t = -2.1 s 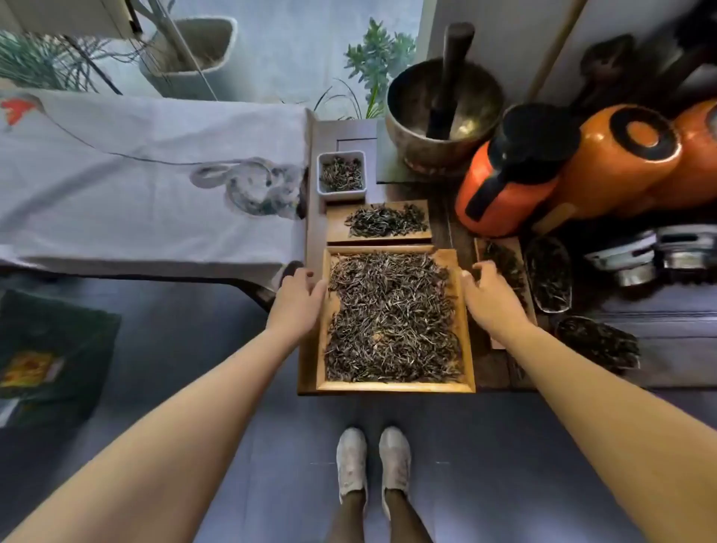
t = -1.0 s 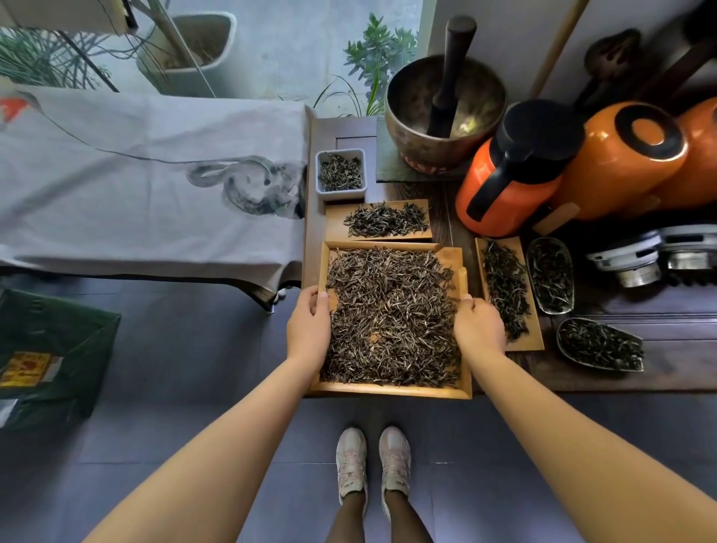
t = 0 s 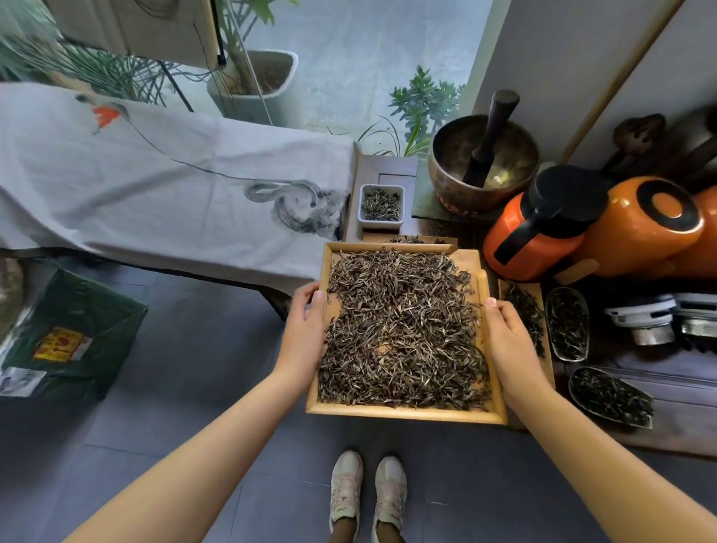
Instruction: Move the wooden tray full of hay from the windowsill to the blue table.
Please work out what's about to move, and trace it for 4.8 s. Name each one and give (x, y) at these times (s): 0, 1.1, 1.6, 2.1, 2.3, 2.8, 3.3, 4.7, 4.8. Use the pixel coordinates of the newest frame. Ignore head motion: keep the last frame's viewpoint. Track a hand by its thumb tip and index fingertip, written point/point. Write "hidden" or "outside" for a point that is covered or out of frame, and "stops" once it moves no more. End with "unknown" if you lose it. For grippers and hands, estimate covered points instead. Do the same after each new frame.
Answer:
square wooden tray with a corner gap: (404, 331) outside hidden hidden hidden hidden hidden hidden hidden
pile of dried hay-like leaves: (401, 330) outside hidden hidden hidden hidden hidden hidden hidden
right hand: (487, 297)/(469, 308) outside unknown

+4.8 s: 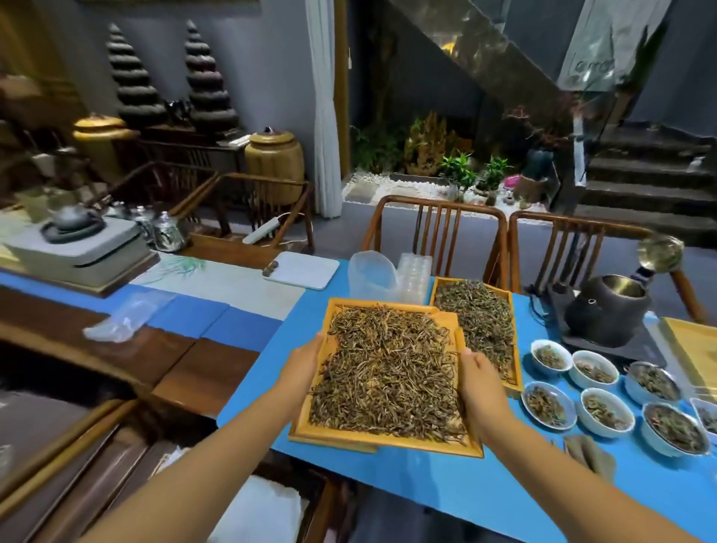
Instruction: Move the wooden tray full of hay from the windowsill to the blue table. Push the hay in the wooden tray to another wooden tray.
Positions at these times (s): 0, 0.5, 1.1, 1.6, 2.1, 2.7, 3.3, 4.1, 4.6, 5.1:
square wooden tray with a corner gap: (390, 374) (343, 359) (315, 409) (310, 422) (305, 428) stops
pile of dried hay-like leaves: (388, 374) (341, 359) (314, 409) (306, 423) (302, 425) (299, 428) (299, 429) (301, 432) (300, 426) (300, 424)
left hand: (321, 331)/(319, 338) (285, 339)/(298, 345) (259, 390)/(280, 397) (251, 404)/(269, 413) (246, 407)/(263, 416) (244, 407)/(260, 418) (245, 408)/(261, 419) stops
right hand: (467, 350)/(452, 363) (398, 323)/(394, 340) (365, 375)/(361, 386) (347, 386)/(348, 369) (335, 403)/(321, 390) (341, 384)/(333, 373) (303, 402)/(289, 386) (336, 391)/(323, 380) (330, 422)/(315, 411) (334, 428)/(318, 416)

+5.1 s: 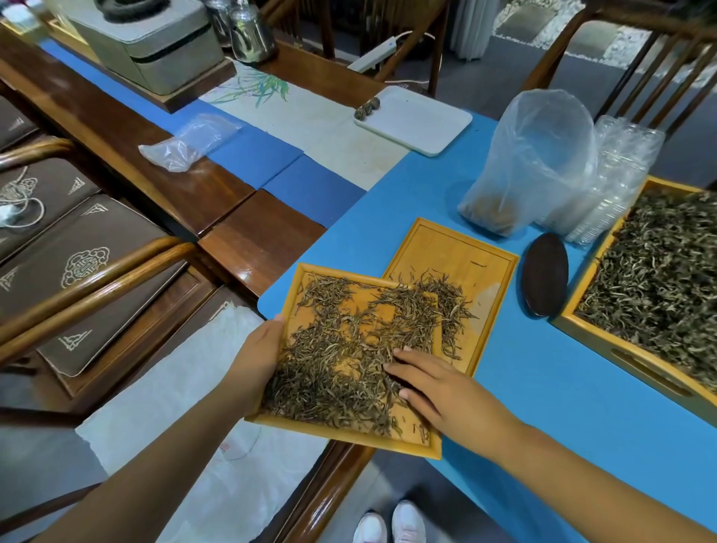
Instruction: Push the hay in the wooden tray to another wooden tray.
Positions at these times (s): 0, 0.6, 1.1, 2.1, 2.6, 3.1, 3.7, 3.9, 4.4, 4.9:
square wooden tray with a corner gap: (352, 358) (352, 362) (351, 365) (356, 368) (354, 367) (348, 371) (344, 367) (347, 366) (350, 373) (351, 373)
pile of dried hay-like leaves: (352, 357) (357, 352) (353, 356) (381, 342) (398, 340) (402, 339) (409, 331) (414, 329) (418, 315) (427, 309)
right hand: (399, 389)/(379, 358) (415, 348)/(399, 326) (426, 320)/(414, 299) (357, 378)/(339, 355) (396, 348)/(382, 326) (426, 327)/(412, 308) (413, 409)/(392, 387) (418, 393)/(397, 372) (430, 343)/(414, 323) (395, 312)/(382, 292)

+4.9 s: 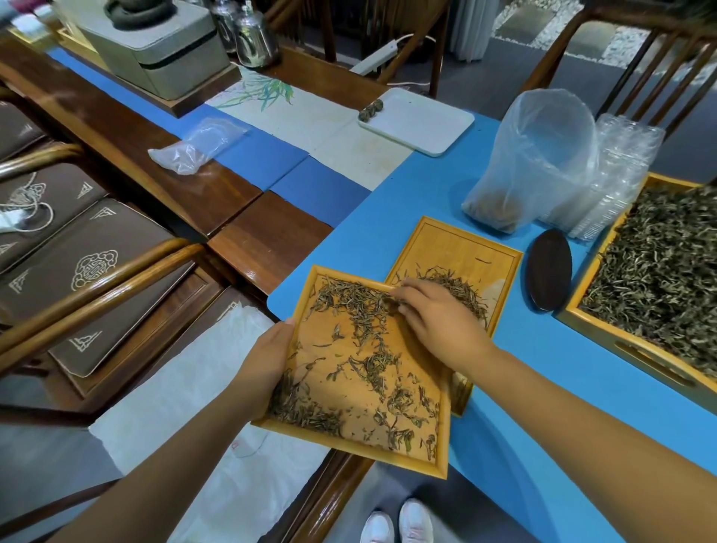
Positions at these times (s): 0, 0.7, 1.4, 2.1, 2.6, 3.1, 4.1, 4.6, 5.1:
square wooden tray with a corner gap: (361, 367) (363, 364) (356, 356) (356, 359) (350, 365) (344, 369) (344, 357) (369, 344) (473, 346)
pile of dried hay-like leaves: (435, 303) (444, 304) (450, 305) (448, 307) (448, 298) (447, 302) (442, 306) (458, 308) (458, 308)
left hand: (290, 314)/(314, 334) (291, 315)/(314, 334) (283, 312)/(307, 330) (285, 311)/(308, 330) (283, 314)/(306, 336) (271, 320)/(293, 342) (267, 315)/(293, 334) (294, 300)/(313, 323) (398, 278)/(426, 300)
right hand: (403, 306)/(391, 288) (385, 324)/(369, 302) (398, 351)/(383, 329) (401, 366)/(382, 342) (425, 325)/(412, 309) (430, 310)/(419, 299) (449, 301)/(438, 296) (471, 307)/(457, 300) (614, 334)/(594, 320)

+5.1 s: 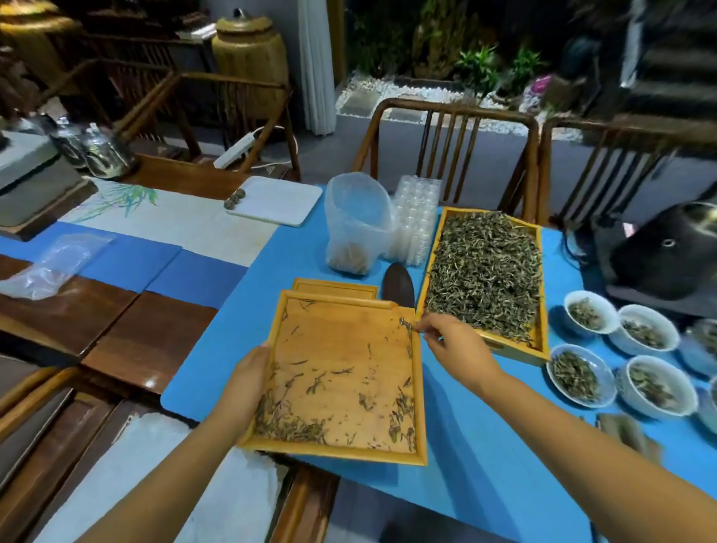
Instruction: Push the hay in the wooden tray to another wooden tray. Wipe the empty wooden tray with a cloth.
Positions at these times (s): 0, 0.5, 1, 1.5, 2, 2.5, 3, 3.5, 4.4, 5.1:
square wooden tray with a corner gap: (341, 374) (452, 387) (520, 405) (532, 408) (471, 384) (328, 371) (303, 358) (301, 351) (298, 350) (287, 358)
gray-brown cloth: (630, 437) (630, 437) (655, 487) (660, 489) (611, 402) (340, 348) (251, 345) (247, 365) (267, 384) (267, 390)
left hand: (268, 339)/(295, 350) (391, 331)/(405, 341) (460, 347)/(466, 354) (473, 351)/(490, 364) (405, 337)/(421, 342) (259, 341)/(278, 350) (235, 343)/(257, 347) (234, 338)/(256, 349) (227, 340)/(252, 346) (217, 351)/(239, 354)
right hand: (427, 331)/(415, 325) (570, 379)/(555, 368) (636, 462)/(643, 441) (653, 470)/(653, 451) (591, 379)/(590, 344) (353, 353)/(333, 319) (272, 355)/(248, 332) (267, 371)/(236, 370) (253, 391)/(230, 401) (275, 384)/(246, 407)

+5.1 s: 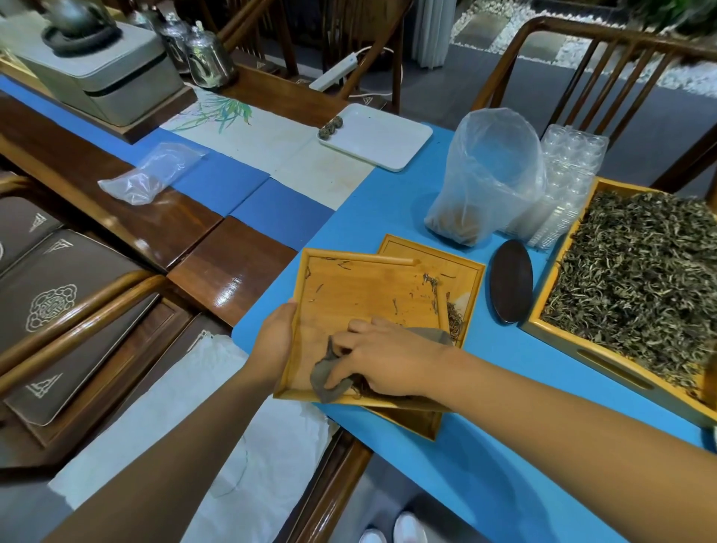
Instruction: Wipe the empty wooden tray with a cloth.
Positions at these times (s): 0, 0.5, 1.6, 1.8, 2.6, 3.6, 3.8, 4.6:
square wooden tray with a corner gap: (365, 328) (350, 340) (351, 339) (350, 339) (346, 347) (341, 367) stops
gray-brown cloth: (347, 373) (375, 360) (416, 376) (422, 375) (424, 368) (413, 324) (352, 385) (386, 326)
left hand: (293, 303)/(314, 311) (276, 312)/(299, 318) (277, 317)/(299, 323) (274, 315)/(297, 322) (272, 312)/(290, 326) (271, 316)/(289, 332) (275, 314)/(291, 328) (269, 320)/(285, 339)
right hand: (354, 363)/(317, 380) (399, 349)/(361, 361) (441, 372)/(404, 380) (453, 377)/(413, 384) (469, 391)/(423, 383) (439, 339)/(404, 324) (374, 400)/(341, 387) (406, 346)/(381, 313)

